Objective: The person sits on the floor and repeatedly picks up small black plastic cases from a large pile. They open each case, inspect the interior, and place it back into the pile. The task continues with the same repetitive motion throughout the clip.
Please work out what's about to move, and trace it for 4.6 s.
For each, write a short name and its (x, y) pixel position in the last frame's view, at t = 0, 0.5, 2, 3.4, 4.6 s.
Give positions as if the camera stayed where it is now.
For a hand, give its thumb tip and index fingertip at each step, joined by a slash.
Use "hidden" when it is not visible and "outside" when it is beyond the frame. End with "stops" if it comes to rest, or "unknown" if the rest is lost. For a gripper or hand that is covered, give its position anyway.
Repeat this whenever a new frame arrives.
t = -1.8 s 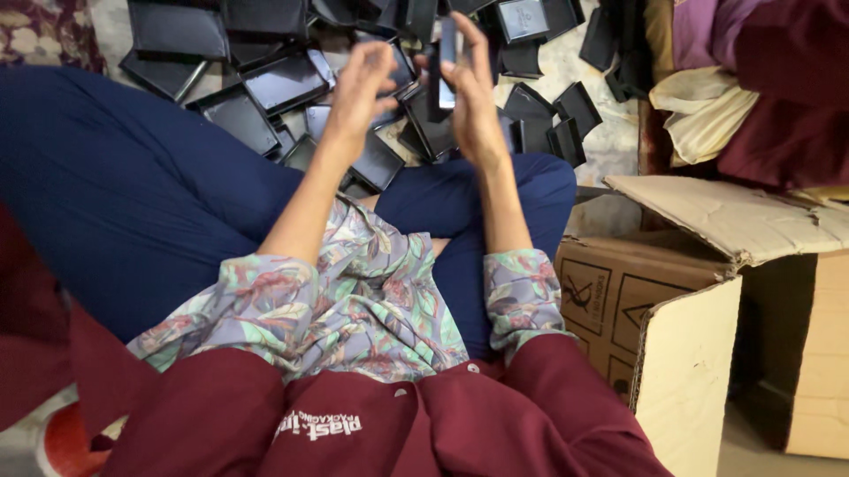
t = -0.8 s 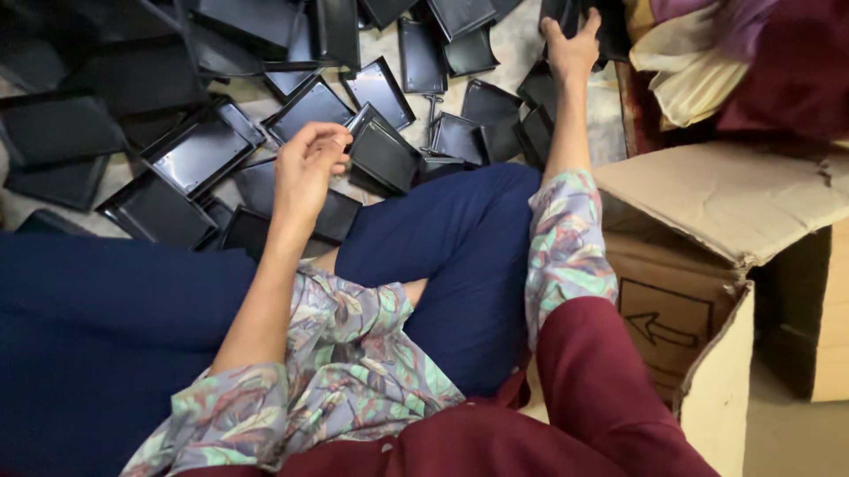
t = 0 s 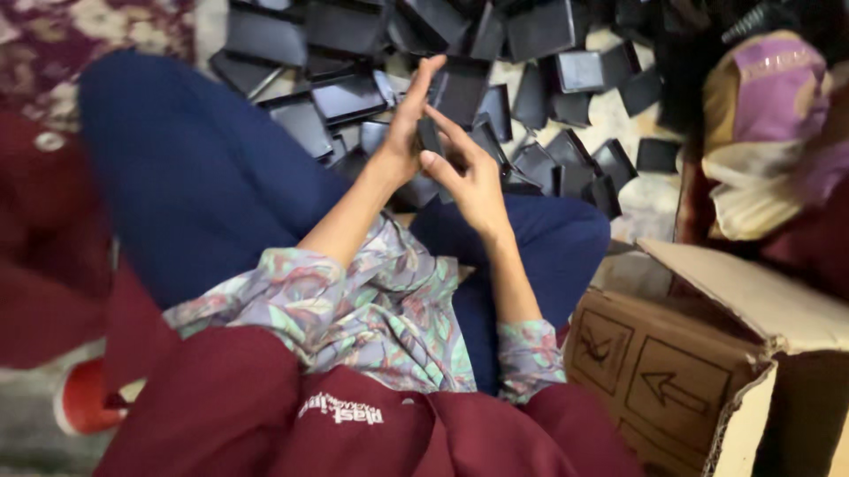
black plastic case: (454, 95) (462, 127) (431, 117) (467, 158) (467, 152)
left hand: (420, 65)/(446, 57) (436, 69)/(465, 97) (411, 74)/(438, 81) outside (367, 321)/(389, 244)
right hand: (431, 150)/(437, 105) (461, 158)/(448, 145) (428, 141)/(444, 99) (461, 163)/(461, 140) (462, 154)/(462, 138)

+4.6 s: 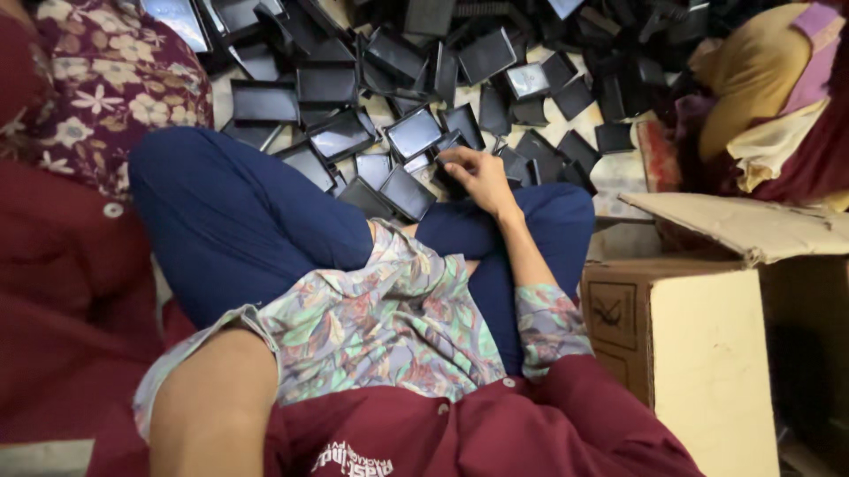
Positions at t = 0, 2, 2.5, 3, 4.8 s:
black plastic case: (451, 166) (382, 20) outside outside hidden
right hand: (447, 168)/(444, 156) (383, 57)/(360, 28) outside outside (378, 158)/(357, 122)

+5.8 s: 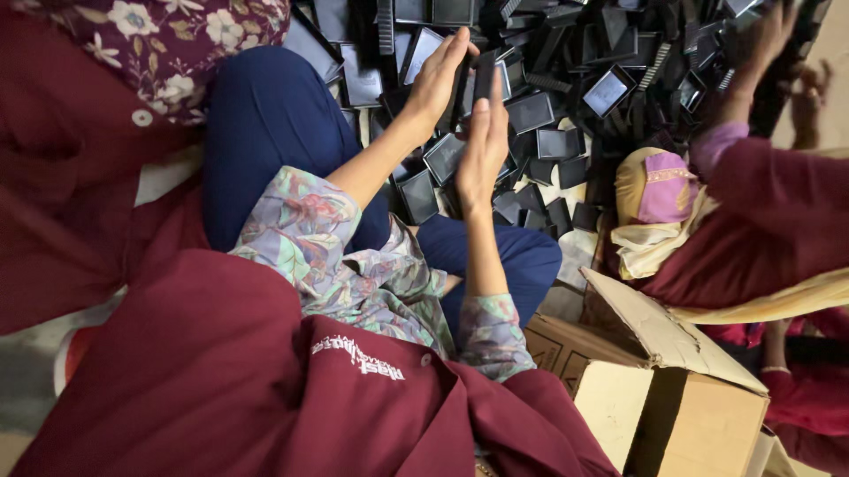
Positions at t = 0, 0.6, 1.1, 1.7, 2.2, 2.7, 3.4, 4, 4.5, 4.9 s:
black plastic case: (458, 90) (470, 79) (510, 124) (425, 223) (425, 223) (425, 223) (425, 223) (425, 223) (425, 223) (461, 240)
black plastic case: hidden hidden hidden hidden (423, 68) (438, 112) (467, 106) (436, 149) (416, 179) (413, 195)
left hand: (460, 35)/(475, 58) (446, 30)/(463, 48) (494, 85)/(481, 79) (462, 91)/(455, 105) (438, 71)/(435, 82) (439, 69)/(449, 80) (456, 91)/(465, 83) (449, 95)/(449, 103) (405, 184)/(393, 149) (418, 191)/(403, 151)
right hand: (485, 102)/(496, 72) (457, 111)/(480, 75) (510, 134)/(517, 118) (462, 178)/(470, 167) (432, 135)/(463, 123) (453, 127)/(462, 100) (479, 139)/(483, 119) (458, 165)/(446, 176) (421, 202)/(412, 196) (412, 224)/(400, 215)

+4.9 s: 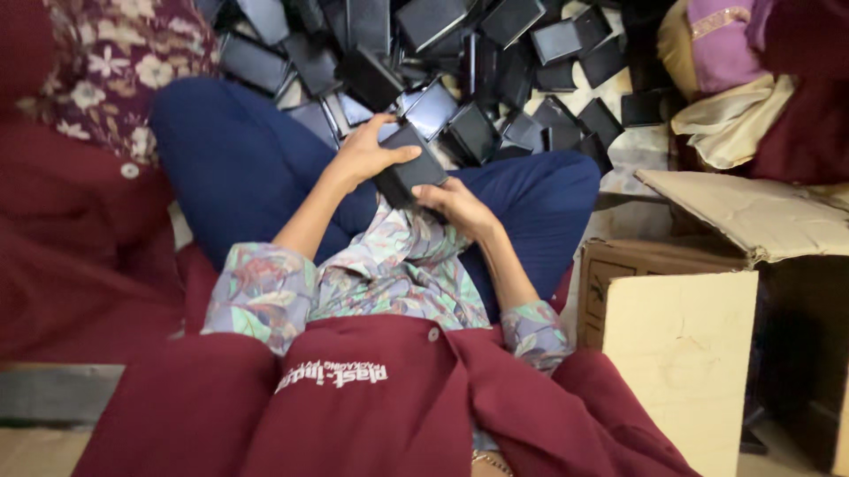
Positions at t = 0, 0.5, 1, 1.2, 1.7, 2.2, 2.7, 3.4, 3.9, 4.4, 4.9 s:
black plastic case: (395, 188) (504, 135) hidden hidden hidden hidden hidden hidden hidden hidden hidden
black plastic case: (415, 159) (416, 92) hidden hidden hidden hidden hidden hidden hidden hidden hidden
black plastic case: hidden hidden (503, 113) (486, 101) (404, 102) (408, 102) (433, 123) (450, 111) (446, 120) (410, 106) (458, 103)
black plastic case half: hidden hidden hidden hidden (554, 83) (540, 91) (457, 118) hidden hidden hidden hidden
left hand: (416, 153)/(393, 118) (435, 82)/(408, 63) (677, 202)/(685, 180) (487, 89)/(482, 83) (404, 92)/(400, 72) (418, 101)/(404, 70) (416, 79)/(436, 88) (436, 89)/(452, 93) (433, 92)/(450, 96) (372, 72)/(402, 74) (434, 92)/(427, 79)
right hand: (421, 189)/(411, 184) (413, 181)/(412, 167) (486, 113)/(493, 101) (489, 75)/(499, 75) (544, 74)/(547, 65) (547, 77)/(563, 76) (451, 129)/(465, 115) (455, 108)/(460, 102) (447, 117)/(452, 109) (425, 148)/(435, 110) (470, 124)/(484, 111)

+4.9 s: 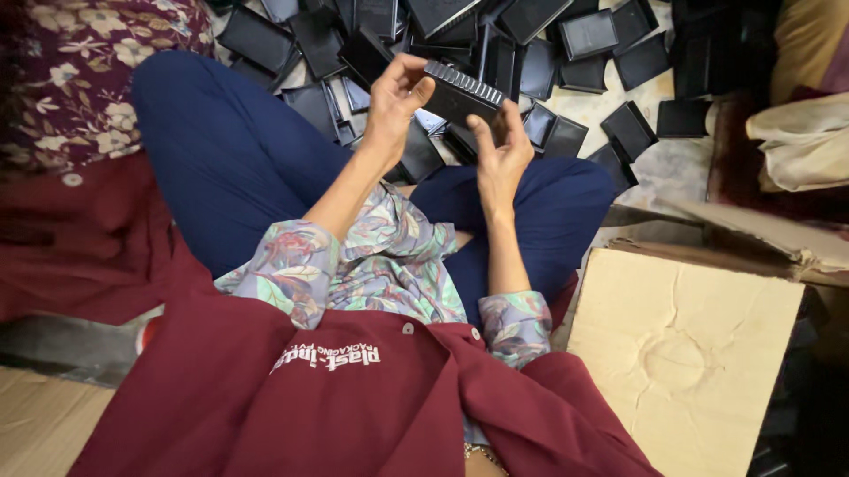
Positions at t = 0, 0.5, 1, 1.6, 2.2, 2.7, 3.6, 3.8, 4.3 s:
black plastic case: hidden hidden (505, 53) (394, 89) (379, 109) (382, 108) (435, 180) (417, 252) (415, 242)
black plastic case half: hidden hidden hidden (497, 52) (464, 51) (402, 100) hidden hidden hidden
left hand: (436, 81)/(432, 67) (395, 72)/(397, 97) (401, 82)/(403, 98) (375, 66)/(412, 74) (358, 59)/(392, 64) (363, 64)/(391, 69) (427, 154)/(419, 152) (442, 231)/(438, 212) (404, 80)/(393, 68)
right hand: (473, 118)/(490, 105) (667, 152)/(700, 98) (497, 72)/(537, 31) (476, 57)/(502, 36) (444, 77)/(465, 49) (387, 119)/(402, 82) (477, 75)/(458, 73) (416, 71)/(425, 51) (417, 103)/(428, 62)

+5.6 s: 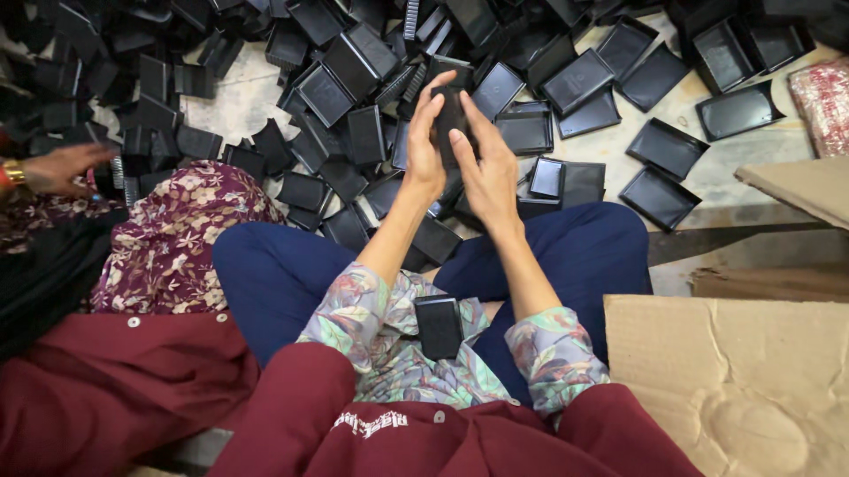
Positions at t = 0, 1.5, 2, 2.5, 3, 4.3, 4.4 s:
black plastic case: (451, 122) (510, 120) (449, 191) hidden hidden hidden hidden
black plastic case: hidden (443, 92) (443, 92) (443, 92) (444, 84) (440, 145) (424, 141)
left hand: (436, 98)/(451, 75) (456, 196)/(453, 180) (424, 187)/(423, 179) (728, 192)/(753, 129) (451, 59)/(438, 41) (400, 156)/(404, 145) (390, 152)/(394, 139)
right hand: (450, 136)/(467, 93) (524, 117)/(527, 107) (458, 149)/(451, 140) (587, 108)/(567, 98) (525, 113)/(511, 115) (437, 161)/(451, 131) (423, 175)/(437, 149)

